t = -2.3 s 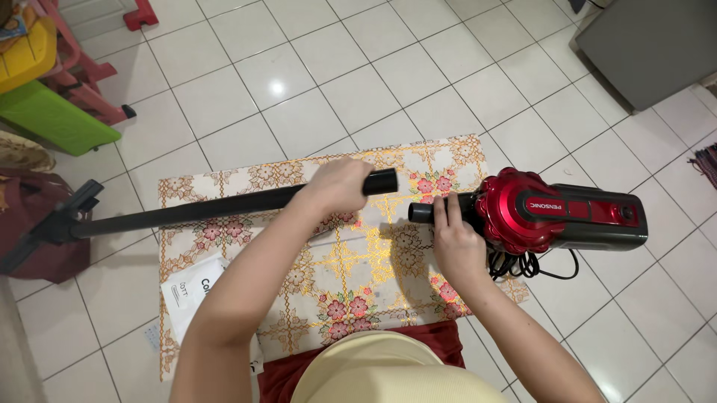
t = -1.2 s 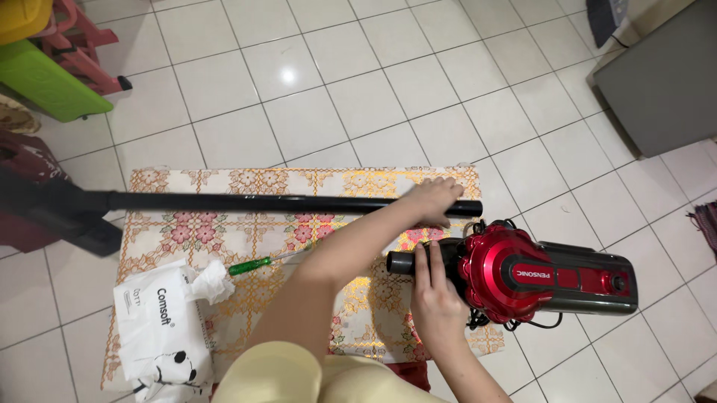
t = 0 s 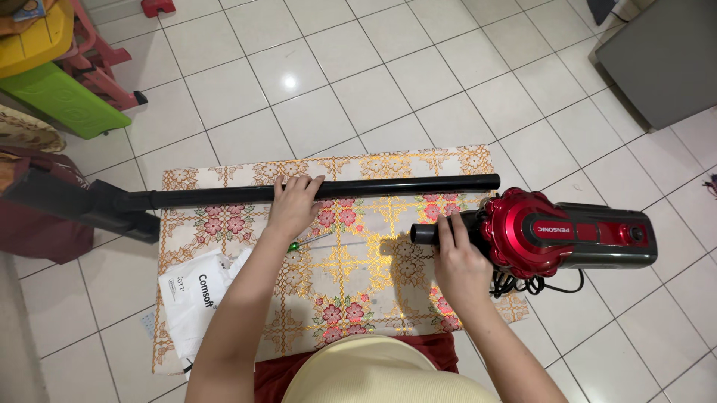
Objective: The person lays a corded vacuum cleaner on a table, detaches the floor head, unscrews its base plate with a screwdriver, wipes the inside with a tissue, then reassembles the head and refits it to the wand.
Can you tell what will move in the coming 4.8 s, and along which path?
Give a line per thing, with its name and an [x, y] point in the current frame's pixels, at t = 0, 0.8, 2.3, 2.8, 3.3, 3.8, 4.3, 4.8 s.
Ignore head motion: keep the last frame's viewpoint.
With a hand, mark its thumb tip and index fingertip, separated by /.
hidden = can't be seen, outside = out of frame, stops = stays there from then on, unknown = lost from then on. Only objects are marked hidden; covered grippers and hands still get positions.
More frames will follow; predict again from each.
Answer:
red and black corded vacuum body: [538, 235] [551, 234] [694, 300] [605, 157] [481, 171] [474, 168] stops
black vacuum wand with floor head: [269, 193] [280, 195] [300, 202] [290, 228] [287, 218] [281, 222] [280, 232] [280, 243]
left hand: [321, 205]/[324, 172] [418, 236]/[414, 188] [324, 215]/[331, 190] [323, 246]/[335, 222] [322, 243]/[335, 220] [321, 244]/[335, 221] [316, 243]/[330, 223] [270, 291]/[249, 276]
right hand: [445, 250]/[444, 217] [435, 252]/[453, 217] [628, 287]/[648, 268] [592, 155]/[598, 136] [491, 165]/[497, 146] [493, 203]/[511, 196] [363, 252]/[365, 231] [402, 281]/[403, 258]

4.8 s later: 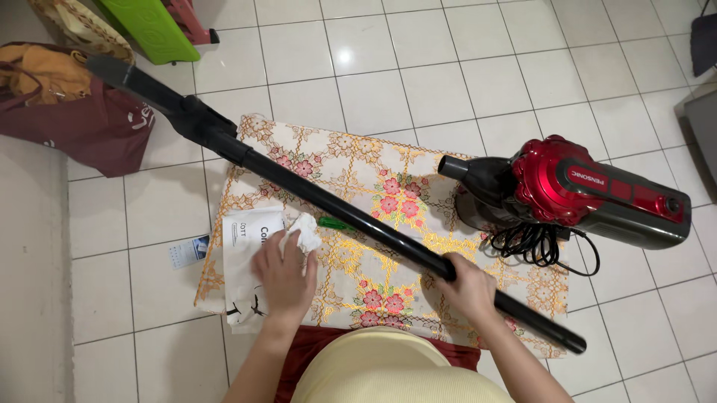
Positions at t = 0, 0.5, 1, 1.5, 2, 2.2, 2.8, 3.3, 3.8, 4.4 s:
black vacuum wand with floor head: [342, 212] [311, 202] [467, 284] [518, 314] [543, 320] [546, 319] [529, 310] [517, 312] [517, 307] [523, 308]
green-handled screwdriver: [343, 226] [343, 226] [343, 226] [326, 208] [307, 189] [306, 201] [315, 219] [333, 204] [315, 175] [339, 194]
left hand: [312, 255]/[297, 235] [243, 165]/[249, 163] [415, 246]/[417, 244] [355, 239]/[355, 234] [315, 191]/[319, 183] [301, 194]/[307, 186] [313, 227]/[309, 220] [342, 223]/[342, 220] [324, 195]/[325, 186] [365, 228]/[358, 220]
right hand: [437, 280]/[444, 258] [445, 263]/[455, 245] [464, 299]/[472, 274] [473, 298]/[476, 272] [498, 311]/[498, 284] [495, 304]/[496, 280] [388, 262]/[424, 210] [384, 292]/[419, 234] stops

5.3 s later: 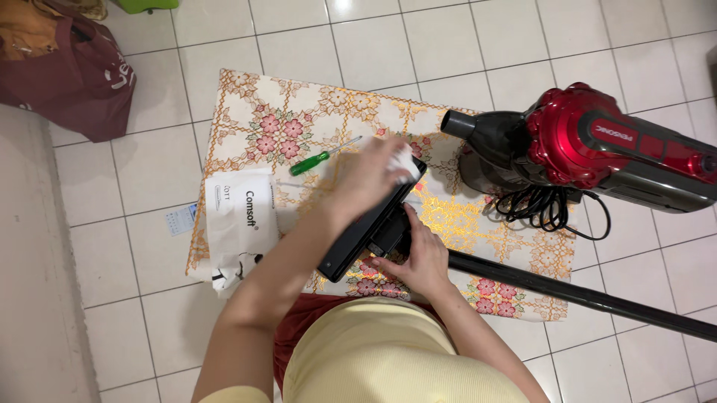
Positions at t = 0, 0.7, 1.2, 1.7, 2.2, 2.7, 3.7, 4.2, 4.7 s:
crumpled white tissue: [403, 163] [404, 154] [399, 143] [395, 144] [423, 153] [374, 168] [435, 163] [406, 115] [392, 166]
left hand: [400, 171]/[400, 145] [393, 154]/[398, 142] [397, 143]/[399, 133] [395, 145]/[389, 120] [402, 160]/[400, 137] [359, 181]/[367, 159] [414, 161]/[428, 151] [389, 110]/[389, 96] [373, 166]/[378, 148]
right hand: [375, 263]/[411, 204] [374, 263]/[412, 204] [374, 262]/[409, 204] [373, 264]/[410, 204] [375, 261]/[420, 198] [379, 242]/[429, 179] stops

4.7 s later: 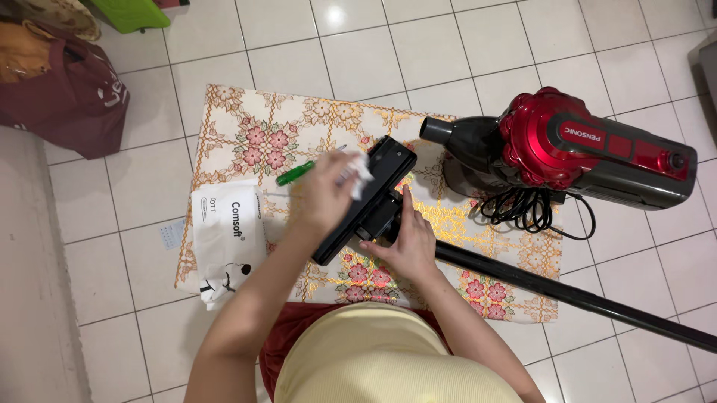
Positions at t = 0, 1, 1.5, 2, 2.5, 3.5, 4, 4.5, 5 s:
green-handled screwdriver: [307, 167] [307, 167] [307, 167] [307, 167] [307, 167] [306, 167] [309, 164] [293, 187] [295, 224]
crumpled white tissue: [358, 172] [401, 194] [375, 177] [373, 182] [322, 208] hidden hidden hidden hidden
left hand: [355, 174]/[359, 156] [389, 197]/[400, 184] [373, 183]/[379, 169] [366, 196]/[374, 181] [321, 219]/[325, 204] [296, 196]/[289, 179] [299, 178]/[295, 167] [283, 186]/[276, 173] [300, 220]/[293, 204]
right hand: [363, 246]/[412, 185] [364, 247]/[417, 187] [362, 247]/[415, 186] [359, 244]/[403, 181] [357, 239]/[375, 181] [357, 251]/[383, 191] [367, 254]/[390, 196] [356, 250]/[369, 201] [368, 231]/[370, 201]

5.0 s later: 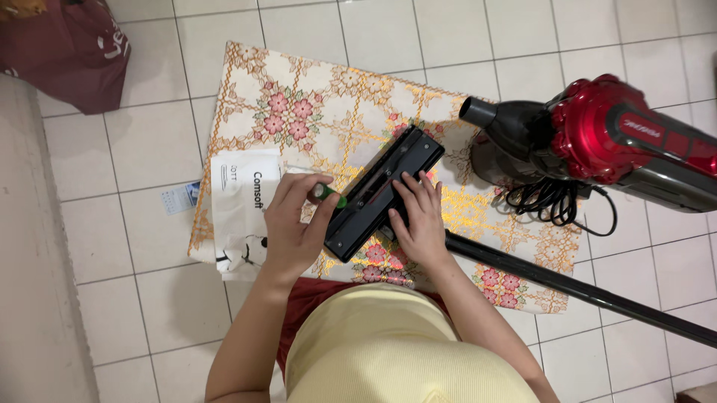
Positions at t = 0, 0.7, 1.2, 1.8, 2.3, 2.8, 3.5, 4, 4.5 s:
black vacuum wand with floor head: [538, 274] [541, 276] [549, 275] [548, 275] [544, 281] [546, 289] [537, 280] [540, 283] [544, 270]
green-handled screwdriver: [338, 201] [373, 154] [426, 122] [429, 125] [427, 131] [433, 129] [432, 122] [425, 115] [411, 108]
left hand: [334, 197]/[328, 180] [368, 147]/[361, 133] [431, 112]/[426, 98] [441, 123]/[448, 102] [426, 132]/[444, 107] [435, 126]/[449, 102] [442, 127]/[444, 103] [444, 117]/[431, 100] [406, 106]/[425, 94]
right hand: [391, 212]/[396, 182] [415, 189]/[424, 160] [427, 161]/[441, 135] [425, 162]/[438, 135] [422, 162]/[438, 132] [424, 161]/[439, 129] [422, 162]/[438, 130] [421, 162]/[438, 130] [420, 131]/[430, 106]

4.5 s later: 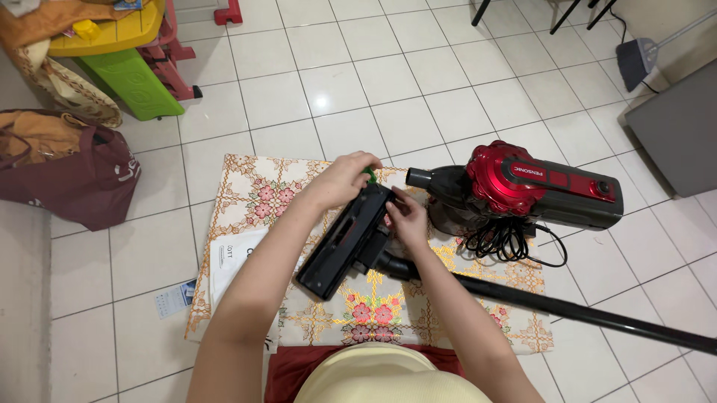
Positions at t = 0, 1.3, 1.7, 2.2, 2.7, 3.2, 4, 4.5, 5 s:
green-handled screwdriver: [371, 178] [354, 193] [352, 194] [347, 196] [357, 194] [363, 191] [371, 186] stops
left hand: [366, 176]/[378, 166] [352, 194]/[353, 188] [338, 200]/[351, 187] [339, 201]/[332, 192] [356, 195]/[351, 187] [353, 193]/[366, 185] [372, 189]/[385, 175] [374, 186]/[386, 180] [379, 181]/[366, 169]
right hand: [381, 194]/[386, 175] [366, 214]/[366, 196] [365, 215]/[370, 191] [365, 216]/[371, 190] [365, 216]/[370, 191] [366, 217]/[370, 193] stops

